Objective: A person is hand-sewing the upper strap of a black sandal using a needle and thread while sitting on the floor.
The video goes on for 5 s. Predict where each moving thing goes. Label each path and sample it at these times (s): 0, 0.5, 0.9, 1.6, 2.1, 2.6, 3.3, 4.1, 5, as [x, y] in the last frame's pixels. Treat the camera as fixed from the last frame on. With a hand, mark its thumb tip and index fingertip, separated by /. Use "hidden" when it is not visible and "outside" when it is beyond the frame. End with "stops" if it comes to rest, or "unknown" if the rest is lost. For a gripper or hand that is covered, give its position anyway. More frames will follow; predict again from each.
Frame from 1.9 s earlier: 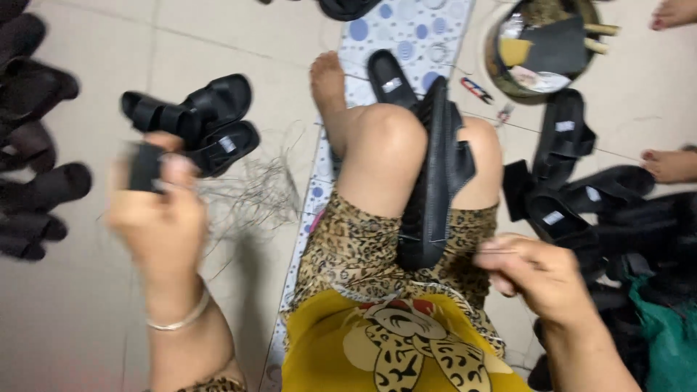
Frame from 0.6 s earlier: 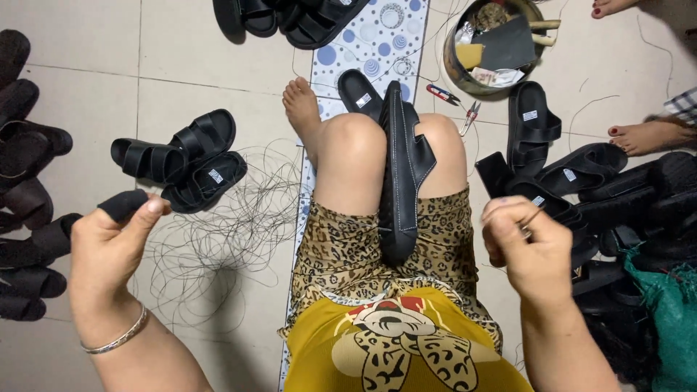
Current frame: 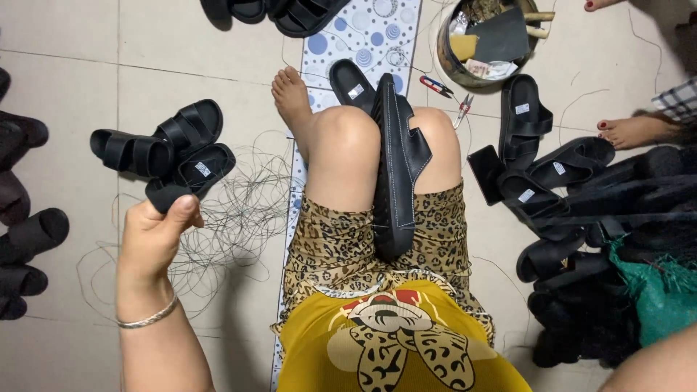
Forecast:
black sandal with white stitching: [397, 169] [397, 169] [397, 169] [426, 165] [423, 155] [418, 161] [406, 160] [411, 170] [434, 168]
wooden-handled sewing awl: [623, 261] outside [514, 220] [449, 237] [441, 239] [442, 230] [509, 245] hidden hidden
length of sewing thread: [327, 223] [487, 238] [436, 229] hidden hidden [400, 244] [362, 210] [494, 219] [364, 206]
left hand: [190, 201]/[193, 212] [81, 170]/[91, 196] [371, 231]/[362, 191] [415, 263]/[410, 194] [432, 253]/[416, 185] [386, 254]/[380, 256] [338, 203]/[338, 211] [424, 255]/[394, 197] [290, 137]/[304, 132]

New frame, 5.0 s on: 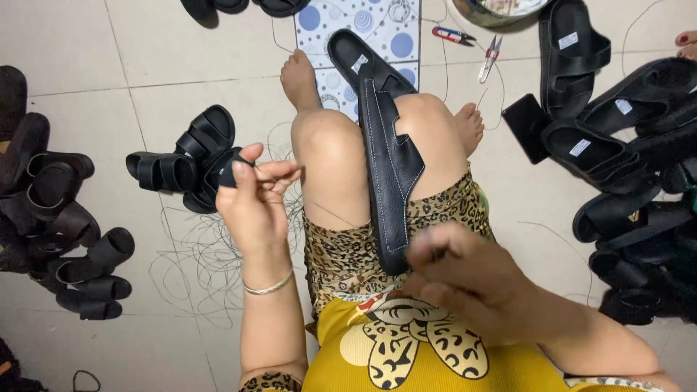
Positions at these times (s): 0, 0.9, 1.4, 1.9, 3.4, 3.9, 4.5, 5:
black sandal with white stitching: [389, 176] [390, 166] [383, 151] [385, 156] [381, 163] stops
wooden-handled sewing awl: hidden [432, 244] [427, 234] [423, 224] hidden hidden hidden hidden
length of sewing thread: [338, 215] hidden hidden [367, 234] [405, 224] [403, 228] [349, 223] [330, 212]
left hand: [236, 163]/[255, 149] [383, 264]/[372, 190] [401, 250]/[371, 187] [369, 246]/[356, 221] [369, 238]/[367, 219] [370, 236]/[367, 218] [265, 205]/[295, 217] [199, 156]/[229, 169]
right hand: [425, 294]/[408, 292] [447, 254]/[412, 230] [463, 241]/[414, 214] [422, 234]/[409, 206] [419, 221]/[419, 210] [418, 223]/[429, 212] [492, 143]/[514, 147] [421, 236]/[435, 245]

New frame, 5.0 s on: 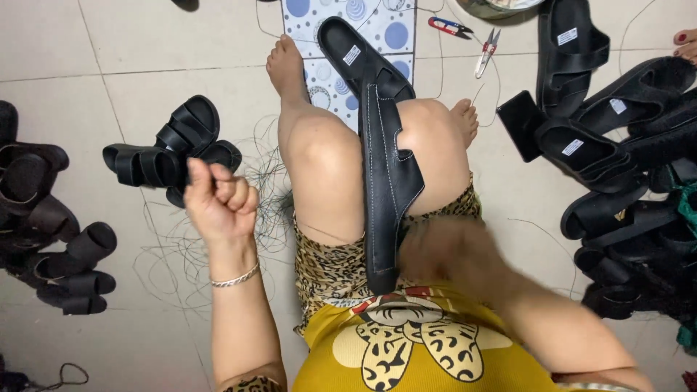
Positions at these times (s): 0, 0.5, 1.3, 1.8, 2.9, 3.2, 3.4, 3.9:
black sandal with white stitching: [384, 187] [384, 187] [373, 164] [379, 182] [387, 189] stops
length of sewing thread: [327, 231] [364, 243] [355, 248] [349, 252] [409, 247] [338, 233] [340, 231] [325, 228]
left hand: [186, 165]/[219, 180] [339, 251]/[327, 224] [390, 262]/[371, 205] [349, 269]/[339, 251] [371, 258]/[373, 238] [270, 231]/[273, 226] [241, 209]/[273, 225] [193, 170]/[214, 184]
right hand: [422, 259]/[436, 271] [455, 259]/[412, 231] [443, 258]/[409, 228] [415, 248]/[399, 217] [428, 236]/[422, 219] outside [457, 224]/[458, 187] [431, 199]/[441, 232]

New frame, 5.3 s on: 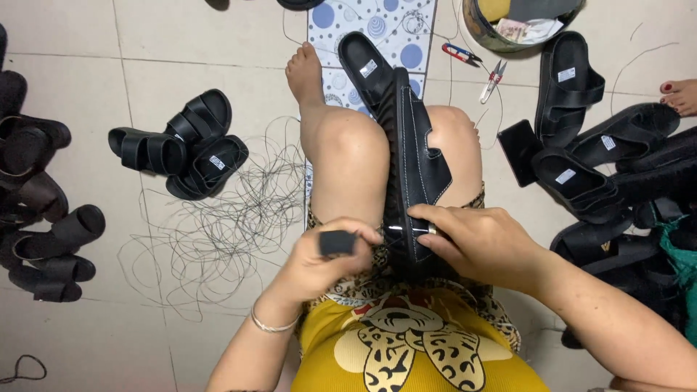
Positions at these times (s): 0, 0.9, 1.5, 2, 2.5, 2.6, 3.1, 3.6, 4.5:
black sandal with white stitching: [413, 172] [412, 189] [412, 189] [412, 189] [412, 189] [412, 189] [412, 189] [407, 193] [421, 200]
wooden-handled sewing awl: [428, 230] [479, 234] [598, 180] [689, 140] [617, 168] [600, 175] [541, 198] [513, 211] [442, 258]
length of sewing thread: [386, 232] [353, 224] [359, 231] [508, 205] [356, 214] [351, 211] hidden hidden hidden
left hand: [370, 259]/[376, 242] [323, 215]/[300, 187] [437, 306]/[414, 298] [372, 281]/[357, 303] [259, 124]/[286, 124] [252, 125]/[272, 134] [404, 211]/[358, 168] [408, 258]/[374, 204] [401, 283]/[402, 198]
right hand: [427, 238]/[414, 207] [445, 258]/[439, 223] [432, 259]/[413, 253] [657, 127]/[672, 111] [448, 282]/[427, 292] [446, 219]/[447, 246] [540, 169]/[554, 148] [507, 218]/[520, 183] [449, 267]/[426, 247]

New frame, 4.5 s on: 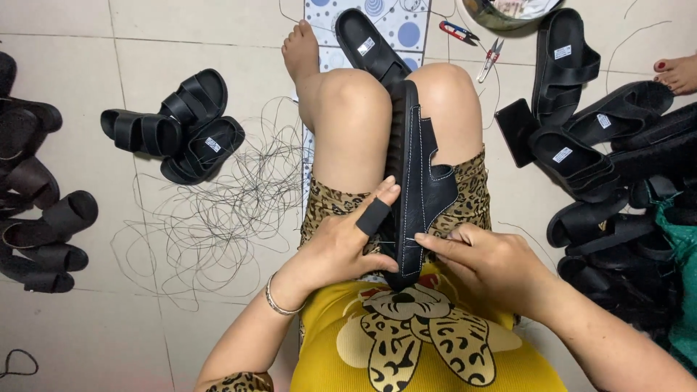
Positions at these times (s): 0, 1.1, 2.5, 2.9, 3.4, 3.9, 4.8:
black sandal with white stitching: [416, 185] [411, 179] [398, 185] [397, 189] [409, 200] stops
wooden-handled sewing awl: [438, 246] [460, 251] [486, 280] [513, 267] [477, 258] [467, 276] hidden
length of sewing thread: hidden [403, 241] [432, 258] [441, 256] [409, 248] [406, 252] [486, 217]
left hand: [397, 272]/[397, 183] [384, 249]/[390, 234] [402, 261]/[371, 185] [400, 262]/[368, 189] [348, 232]/[345, 236] [368, 236]/[369, 223] [360, 247]/[371, 240]
right hand: [446, 255]/[422, 234] [458, 272]/[435, 223] [463, 285]/[455, 282] [483, 269]/[485, 288] [444, 261]/[441, 261] [434, 284]/[432, 290] [585, 155]/[593, 158]

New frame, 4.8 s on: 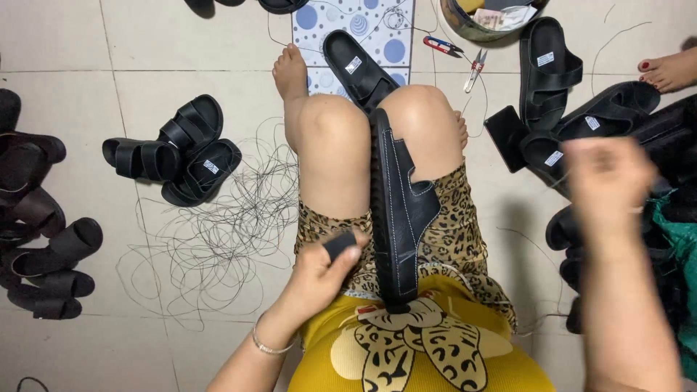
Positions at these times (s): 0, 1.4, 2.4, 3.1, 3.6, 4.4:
black sandal with white stitching: [400, 209] [400, 209] [396, 195] stops
wooden-handled sewing awl: hidden hidden [410, 241] [434, 229] [452, 219] [632, 147]
length of sewing thread: [479, 216] hidden [375, 239] [335, 227] [418, 226] [456, 217]
left hand: [356, 251]/[367, 243] [384, 263]/[365, 193] [397, 275]/[370, 207] [298, 210]/[300, 208] [415, 255]/[404, 262] [355, 287]/[356, 301]
right hand: [575, 149]/[582, 152] [448, 272]/[418, 243] [408, 250]/[404, 226] [502, 261]/[485, 285] [428, 233]/[427, 231] [613, 139]/[615, 121]

